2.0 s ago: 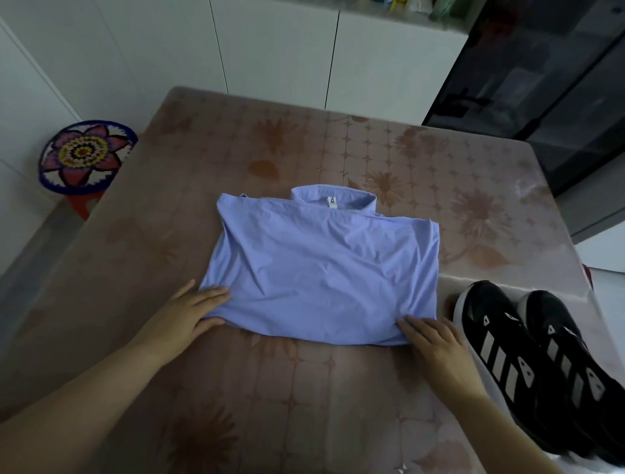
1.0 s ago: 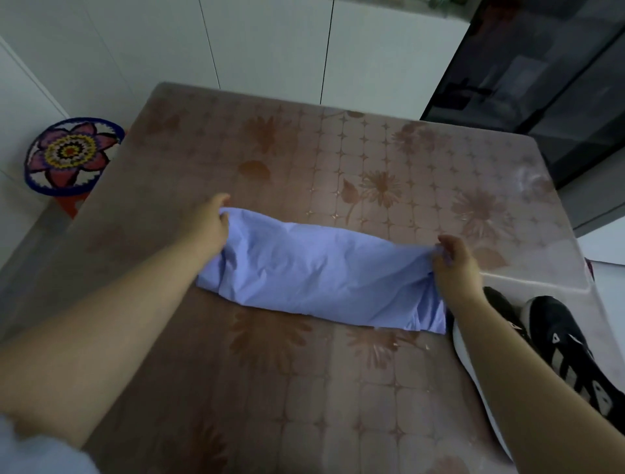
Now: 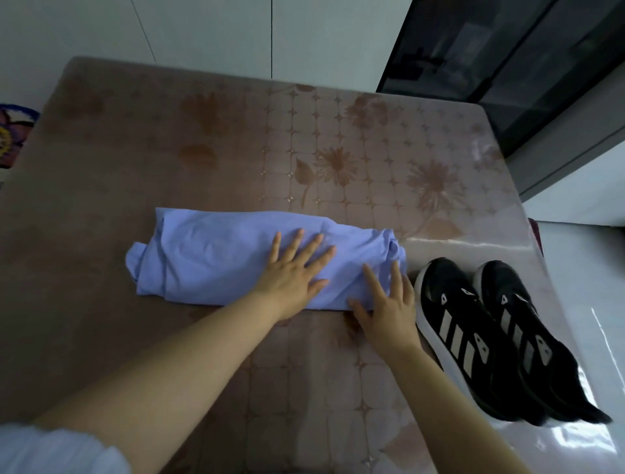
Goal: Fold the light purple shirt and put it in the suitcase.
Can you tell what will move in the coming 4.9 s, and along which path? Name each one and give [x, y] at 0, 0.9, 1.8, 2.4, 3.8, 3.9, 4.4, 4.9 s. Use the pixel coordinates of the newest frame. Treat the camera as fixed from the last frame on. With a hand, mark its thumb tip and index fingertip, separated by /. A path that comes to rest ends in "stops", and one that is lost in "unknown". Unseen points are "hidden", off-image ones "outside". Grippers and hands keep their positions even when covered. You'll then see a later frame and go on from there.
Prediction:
light purple shirt: [266, 258] [239, 252] [208, 258] [229, 263] outside outside outside [548, 351]
left hand: [330, 276]/[334, 241] [292, 237]/[289, 248] [179, 246]/[153, 220] [194, 243]/[181, 243] outside outside outside [535, 336]/[531, 342]
right hand: [351, 297]/[365, 264] [325, 260]/[367, 202] [215, 254]/[219, 210] [242, 264]/[268, 258] outside outside outside [560, 357]/[559, 350]

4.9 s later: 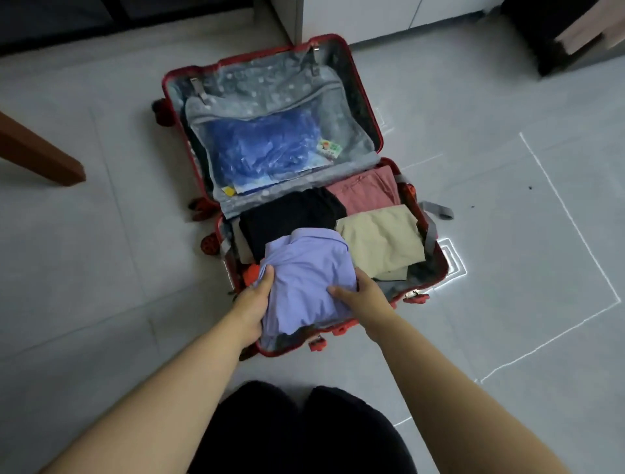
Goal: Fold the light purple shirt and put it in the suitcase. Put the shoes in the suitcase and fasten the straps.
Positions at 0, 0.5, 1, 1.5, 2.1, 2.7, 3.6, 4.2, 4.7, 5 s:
light purple shirt: [307, 281] [302, 266] [304, 270] stops
left hand: [274, 262]/[285, 271] [286, 264]/[295, 247] [308, 290]/[299, 254] [252, 333]/[192, 278] unknown
right hand: [328, 285]/[334, 268] [316, 294]/[313, 248] [309, 283]/[312, 245] [279, 306]/[298, 244] unknown

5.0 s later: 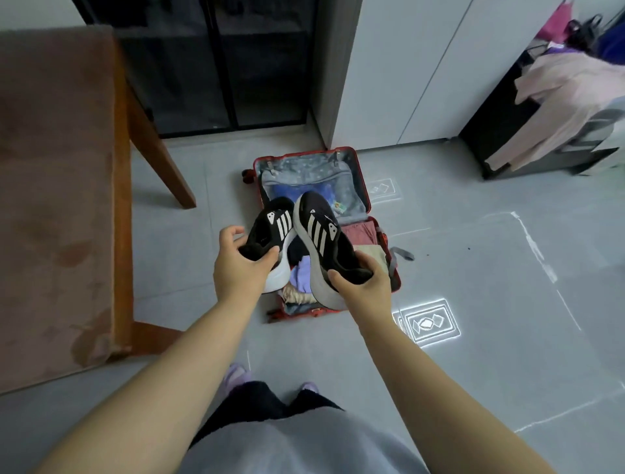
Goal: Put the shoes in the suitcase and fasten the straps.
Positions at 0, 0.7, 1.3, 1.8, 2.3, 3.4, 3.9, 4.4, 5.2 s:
light purple shirt: [302, 275] [302, 275] [302, 275] [302, 275] [302, 275] [316, 272] [317, 270] [315, 274] [313, 276]
black sneaker with white stripes: [272, 240] [302, 255] [327, 287] [319, 299] [322, 299] [308, 305] [314, 308] stops
black sneaker with white stripes: [327, 246] [374, 238] [385, 267] [365, 284] stops
left hand: [276, 248]/[246, 230] [298, 250]/[281, 233] [319, 282]/[308, 271] [309, 294]/[305, 285] [320, 291]/[320, 284] [305, 281]/[314, 265] [309, 280]/[310, 268] [312, 278]/[308, 272] [325, 270]/[326, 253]
right hand: [330, 273]/[345, 254] [386, 241]/[399, 224] [392, 266]/[393, 250] [374, 275]/[370, 268] [380, 279]/[380, 268] [312, 304]/[303, 291] [319, 276]/[321, 270] [320, 283]/[319, 265] [342, 261]/[345, 250]

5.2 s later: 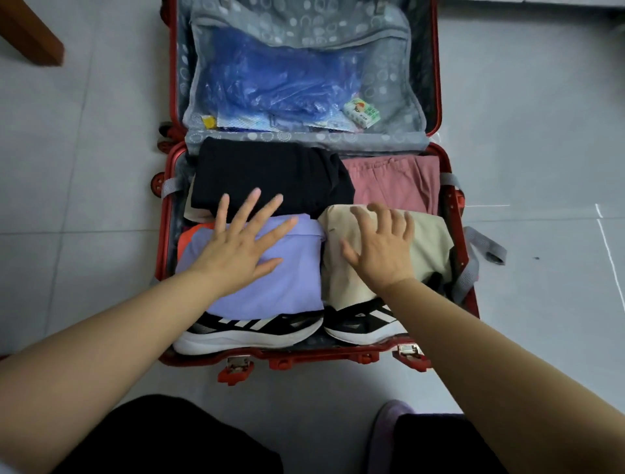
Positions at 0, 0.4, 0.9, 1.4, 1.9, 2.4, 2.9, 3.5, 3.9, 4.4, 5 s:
gray luggage strap: [481, 247] [481, 247] [480, 247] [453, 220] [433, 232] [432, 218] [373, 209] [365, 232] [358, 237] [361, 238] [371, 232]
gray luggage strap: [160, 293] [160, 293] [160, 293] [160, 293] [160, 293] [160, 293] [160, 293] [160, 293] [160, 293] [158, 291] [156, 184]
left hand: [284, 257]/[294, 211] [302, 253]/[293, 203] [305, 256]/[293, 207] [374, 216]/[374, 201] [422, 241]/[425, 223] [429, 237]/[414, 201] [361, 197]/[356, 187] [152, 257]/[176, 231] [152, 276]/[168, 299] [169, 260]/[178, 274] [168, 196]/[105, 141]
right hand: [338, 242]/[354, 214] [344, 268]/[339, 224] [471, 258]/[466, 272] [442, 242]/[444, 213] [429, 273]/[420, 275] [450, 208]/[452, 201] [400, 216]/[358, 183] [260, 239]/[268, 237] [260, 273]/[270, 248] [261, 260]/[278, 249] [281, 248]/[290, 239]

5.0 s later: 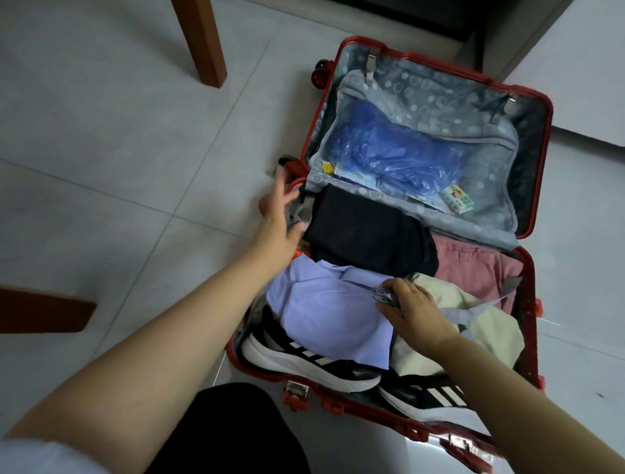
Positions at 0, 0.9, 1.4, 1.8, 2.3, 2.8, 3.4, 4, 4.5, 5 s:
gray luggage strap: [464, 315] [461, 319] [463, 318] [460, 316] [456, 312] [454, 312] stops
gray luggage strap: [300, 213] [319, 233] [322, 239] [320, 239] [326, 246] [325, 246] [327, 259] stops
left hand: [300, 224]/[277, 170] [338, 273]/[342, 253] [352, 277]/[350, 258] [350, 277]/[351, 259] [353, 280]/[358, 260] [356, 281]/[360, 261] [357, 316]/[356, 270] [354, 310]/[361, 254] [353, 314]/[362, 257] [427, 241]/[435, 201]
right hand: [375, 299]/[381, 292] [370, 301]/[370, 283] [376, 286]/[378, 267] [375, 287]/[376, 267] [366, 288]/[377, 271] [364, 286]/[374, 264] [384, 322]/[380, 284] [371, 343]/[394, 302] [384, 336]/[410, 291] [457, 244]/[460, 204]

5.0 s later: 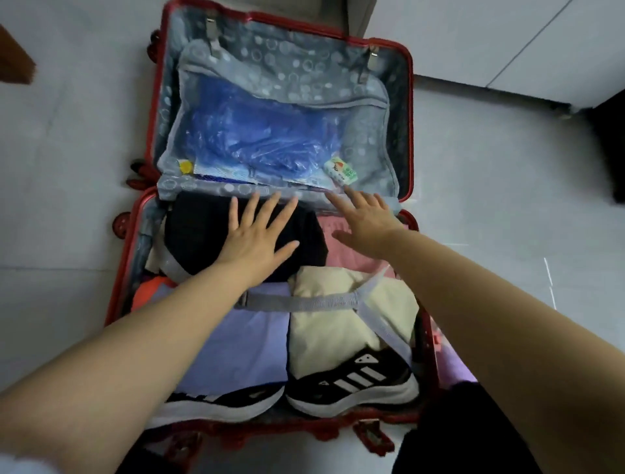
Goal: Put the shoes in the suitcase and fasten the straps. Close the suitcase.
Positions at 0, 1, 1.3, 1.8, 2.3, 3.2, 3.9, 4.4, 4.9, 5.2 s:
red suitcase lid: [280, 108] [280, 108] [280, 108] [280, 108] [299, 120] [310, 40] [301, 67] [283, 164] [279, 242] [284, 268]
left hand: [297, 235]/[291, 191] [442, 177]/[409, 205] outside/[587, 93] outside [422, 74]/[397, 75] outside outside/[523, 18] [575, 77]/[500, 227] [516, 280]/[430, 387] [450, 341]/[389, 434]
right hand: [332, 229]/[327, 184] [439, 162]/[419, 142] outside/[590, 46] outside [405, 43]/[388, 37] outside outside outside/[564, 74] [588, 378]/[512, 271] [543, 421]/[481, 342]

